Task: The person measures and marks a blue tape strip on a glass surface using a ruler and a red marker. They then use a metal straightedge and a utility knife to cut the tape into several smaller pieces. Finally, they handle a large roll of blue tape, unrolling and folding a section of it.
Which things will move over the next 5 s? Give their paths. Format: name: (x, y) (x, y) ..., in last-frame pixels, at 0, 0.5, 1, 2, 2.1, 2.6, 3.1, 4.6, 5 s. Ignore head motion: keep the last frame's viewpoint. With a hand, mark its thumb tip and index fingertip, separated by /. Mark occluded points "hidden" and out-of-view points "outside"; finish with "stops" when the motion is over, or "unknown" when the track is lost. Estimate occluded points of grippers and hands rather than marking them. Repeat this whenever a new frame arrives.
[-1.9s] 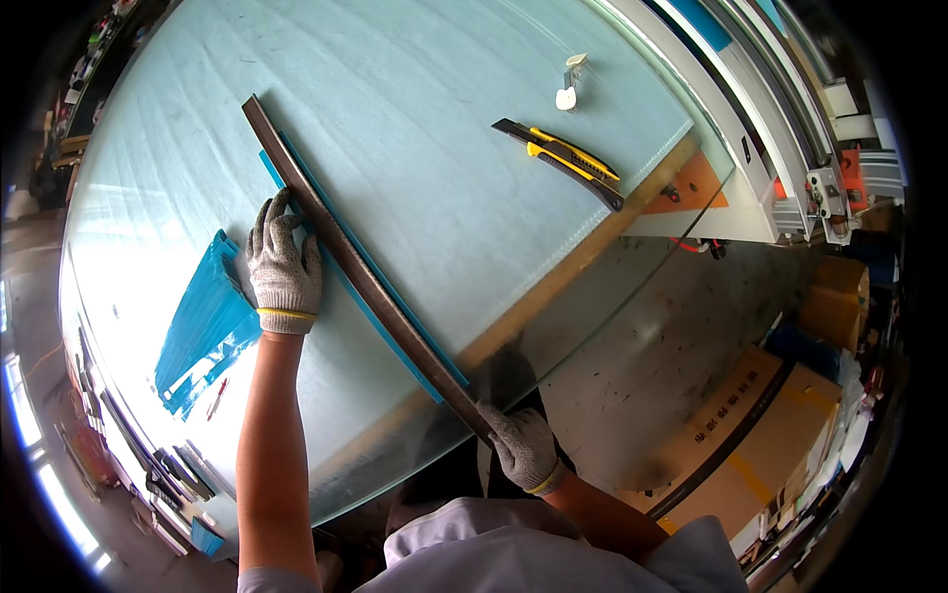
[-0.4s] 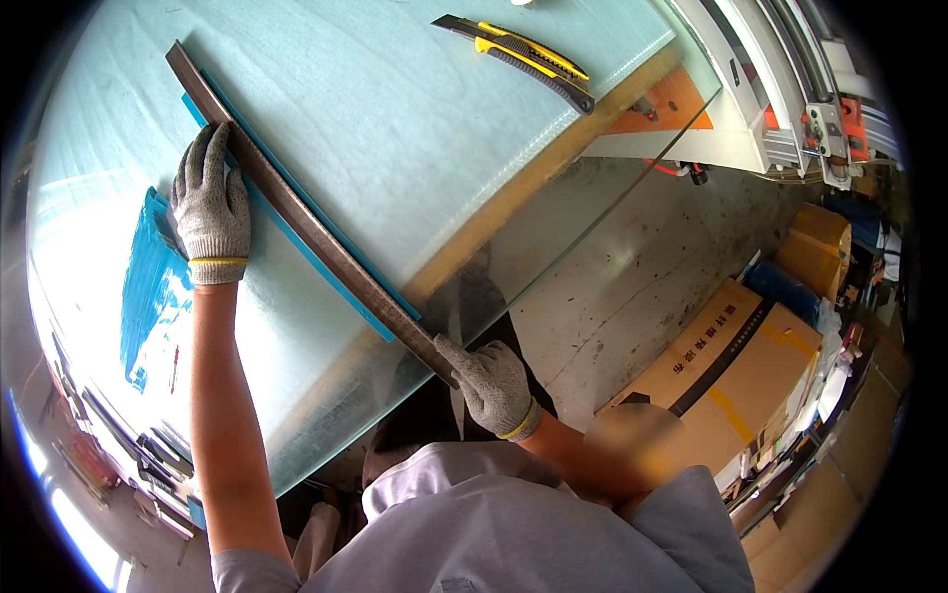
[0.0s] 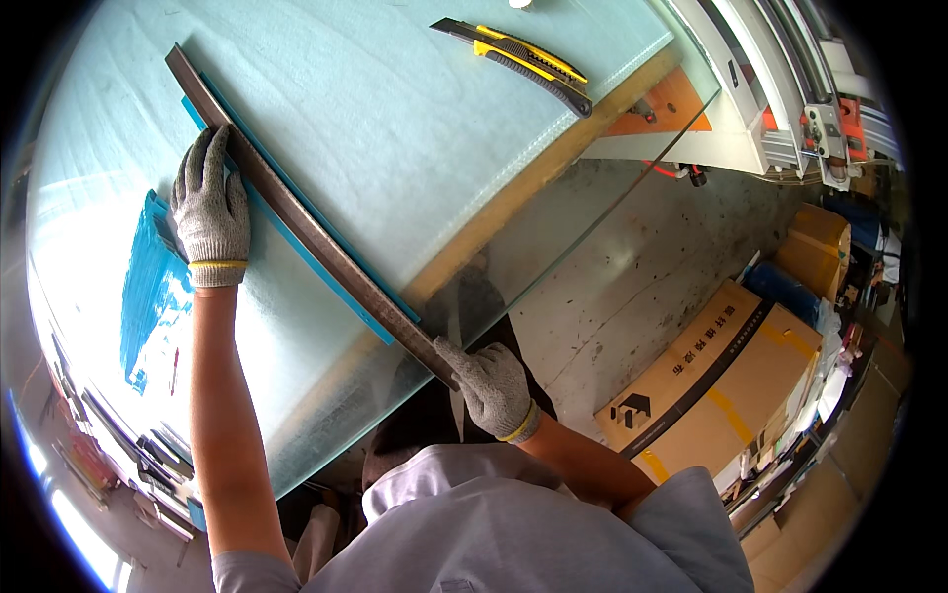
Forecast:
long dark metal straightedge: (304, 230) (301, 226) (291, 215) (299, 214) (301, 213) (295, 208) (294, 210) (298, 207) (302, 212)
left hand: (225, 170)/(221, 127) (227, 172)/(223, 127) (229, 177)/(224, 129) (280, 199)/(225, 125) (281, 198)/(227, 126) (276, 199)/(236, 132) (271, 192)/(221, 144) (317, 229)/(247, 142) (326, 242)/(243, 145)
right hand: (452, 375)/(439, 337) (454, 374)/(439, 335) (454, 373)/(441, 339) (454, 365)/(442, 332) (455, 365)/(442, 332) (455, 368)/(442, 332) (456, 371)/(443, 337) (458, 363)/(443, 327) (529, 218)/(527, 177)

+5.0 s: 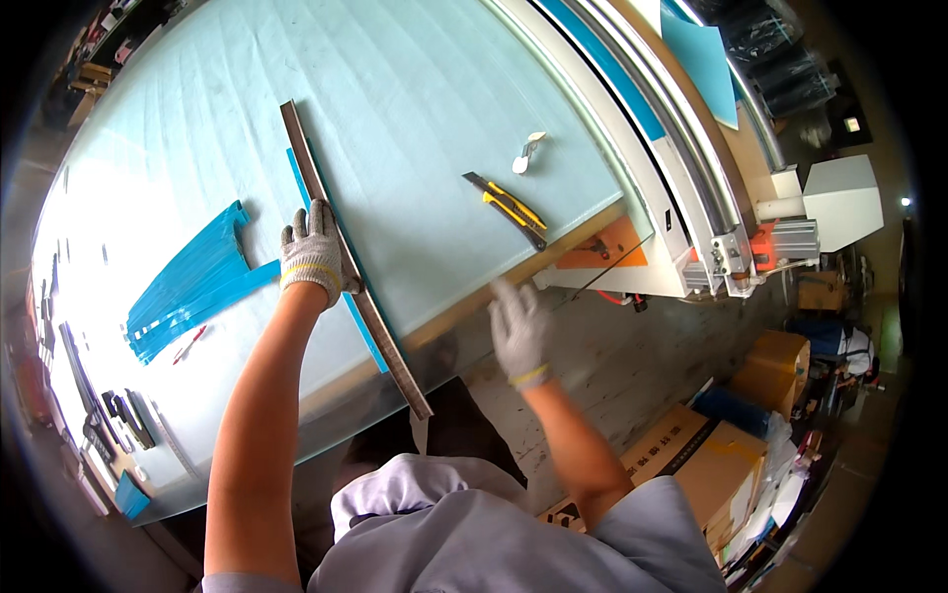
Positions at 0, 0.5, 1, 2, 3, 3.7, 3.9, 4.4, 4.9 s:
long dark metal straightedge: (347, 267) (350, 261) (358, 256) (362, 260) (359, 256) (357, 253) (362, 254) (359, 259) (357, 261)
yellow and black utility knife: (510, 209) (498, 205) (334, 133) (362, 262) (438, 402) (317, 147) (329, 174) (366, 272) (405, 277)
right hand: (493, 309)/(497, 283) (497, 225)/(513, 213) (343, 148)/(342, 119) (382, 280)/(373, 237) (456, 424)/(445, 379) (331, 162)/(327, 137) (342, 192)/(339, 163) (387, 289)/(378, 245) (404, 290)/(423, 254)

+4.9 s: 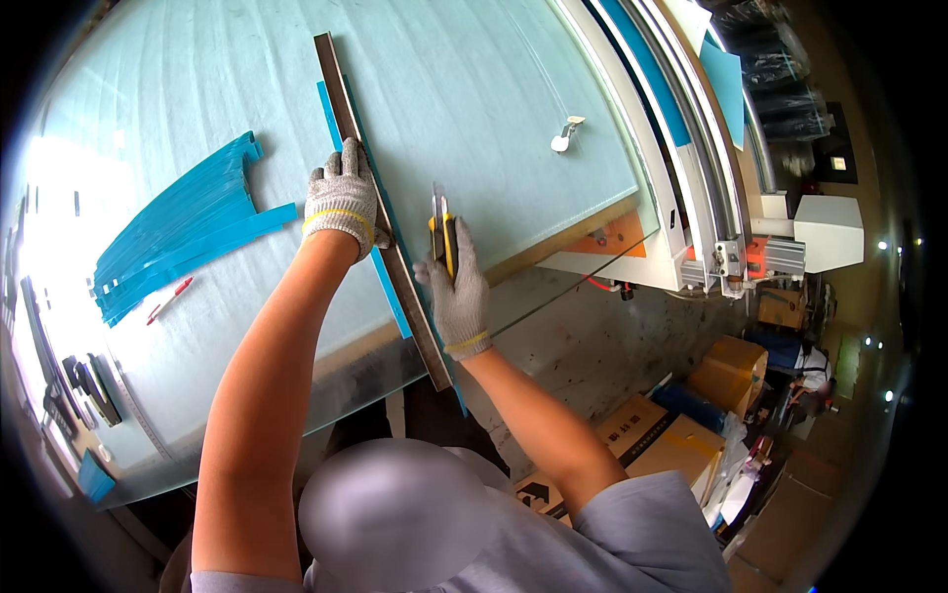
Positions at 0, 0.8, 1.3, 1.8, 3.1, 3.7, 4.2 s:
yellow and black utility knife: (443, 237) (472, 314) (498, 155) (356, 79) (453, 363) (439, 255) (464, 236)
thin blue tape strip: (415, 288) (416, 287) (540, 182) stops
thin blue tape strip: hidden hidden hidden hidden hidden (384, 206) (438, 181)
right hand: (435, 251)/(457, 216) (480, 334)/(467, 294) (492, 171)/(504, 138) (363, 95)/(362, 73) (460, 390)/(457, 348) (440, 278)/(439, 239) (455, 259)/(466, 220)

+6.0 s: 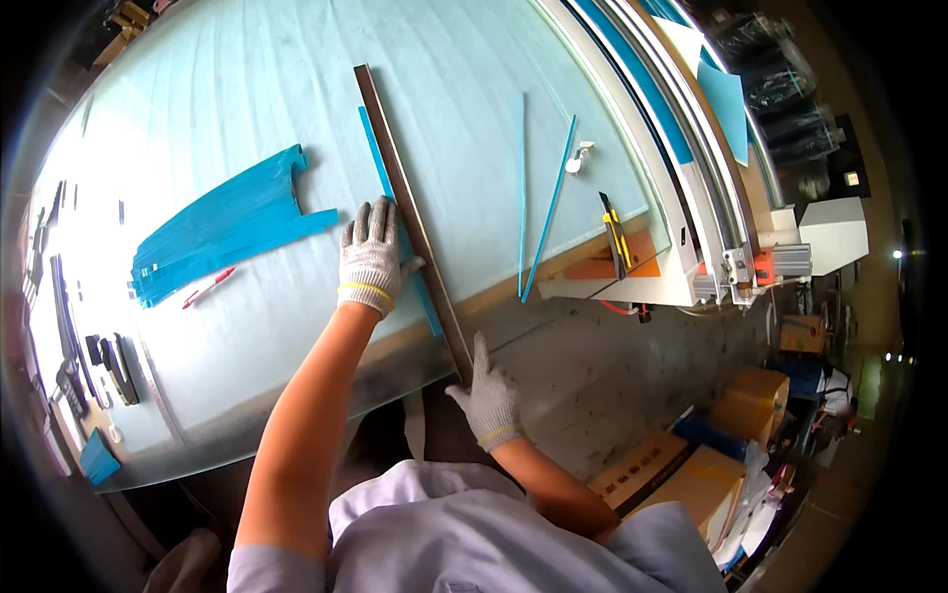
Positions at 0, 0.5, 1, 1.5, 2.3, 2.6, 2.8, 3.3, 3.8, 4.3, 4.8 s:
long dark metal straightedge: (413, 224) (442, 210) (441, 198) (440, 191) (504, 208) (475, 224) (448, 236) (429, 228) (429, 227) stops
wide blue tape strip: (403, 237) (386, 286) (375, 310) (340, 387) (455, 246) (449, 225) (435, 219) (431, 212) stops
left hand: (412, 262)/(387, 205) (388, 299)/(376, 259) (390, 333)/(405, 284) (303, 395)/(262, 372) (428, 221)/(451, 179) (425, 222)/(418, 178) (415, 197)/(410, 157) (400, 171)/(389, 136) stops
right hand: (458, 384)/(483, 334) (491, 345)/(501, 327) (492, 337)/(500, 319) (493, 328)/(496, 330) (536, 360)/(534, 363) (519, 371)/(523, 370) (507, 382)/(517, 373) (474, 387)/(497, 348) stops

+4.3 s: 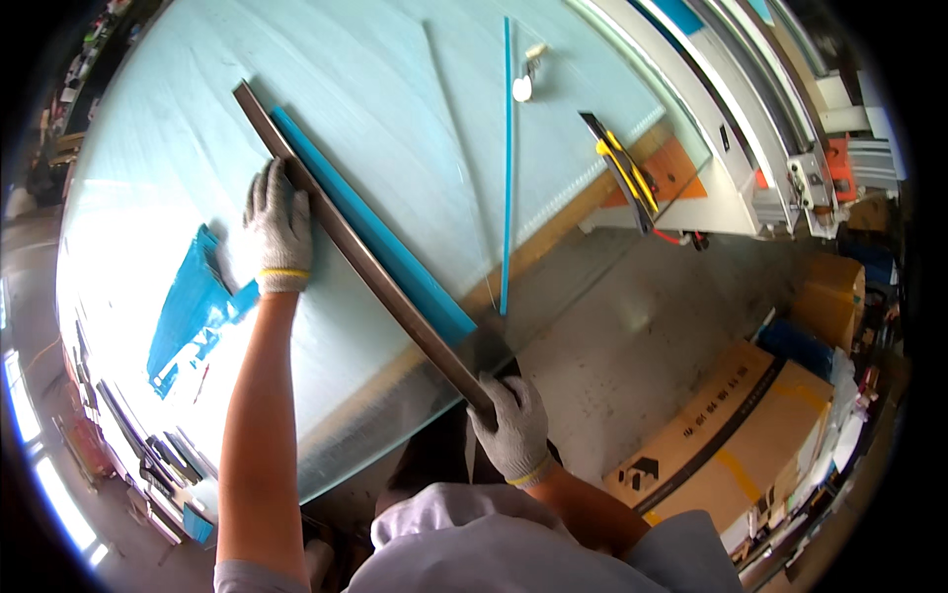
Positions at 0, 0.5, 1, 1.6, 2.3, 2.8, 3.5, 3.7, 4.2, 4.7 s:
long dark metal straightedge: (353, 254) (353, 245) (353, 244) (355, 251) (357, 251) (359, 251) (344, 234) stops
right hand: (472, 410)/(483, 372) (478, 405)/(491, 367) (476, 406)/(485, 369) (473, 405)/(479, 369) (475, 400)/(480, 364) (485, 396)/(481, 360) (488, 395)/(482, 359) stops

